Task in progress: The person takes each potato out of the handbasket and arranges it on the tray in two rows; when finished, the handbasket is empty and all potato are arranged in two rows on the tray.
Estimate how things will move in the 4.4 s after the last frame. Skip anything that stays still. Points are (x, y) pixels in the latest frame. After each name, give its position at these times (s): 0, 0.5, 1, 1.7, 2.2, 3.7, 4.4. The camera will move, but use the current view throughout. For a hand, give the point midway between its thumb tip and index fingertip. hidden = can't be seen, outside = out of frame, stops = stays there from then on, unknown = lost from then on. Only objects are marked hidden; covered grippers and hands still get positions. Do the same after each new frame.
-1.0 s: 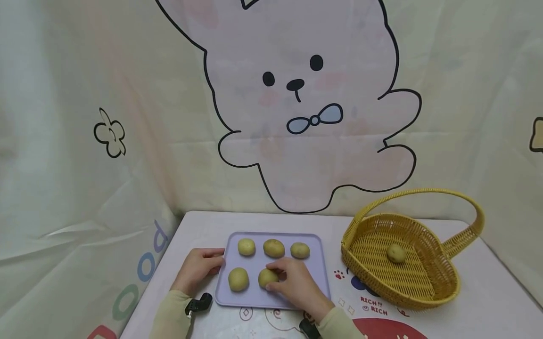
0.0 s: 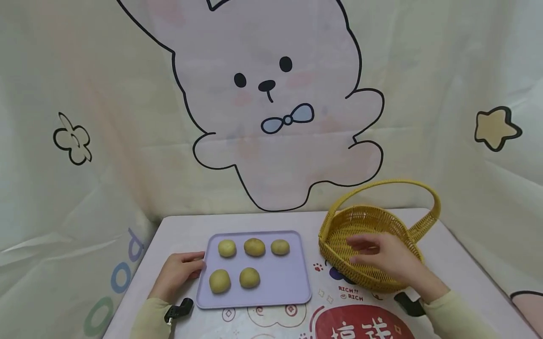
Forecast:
small yellow potato: (369, 242) (369, 242) (369, 242) (369, 242) (367, 237) (281, 271) (279, 271)
right hand: (352, 251) (373, 231) (372, 234) (373, 241) (371, 238) (283, 271) (282, 272)

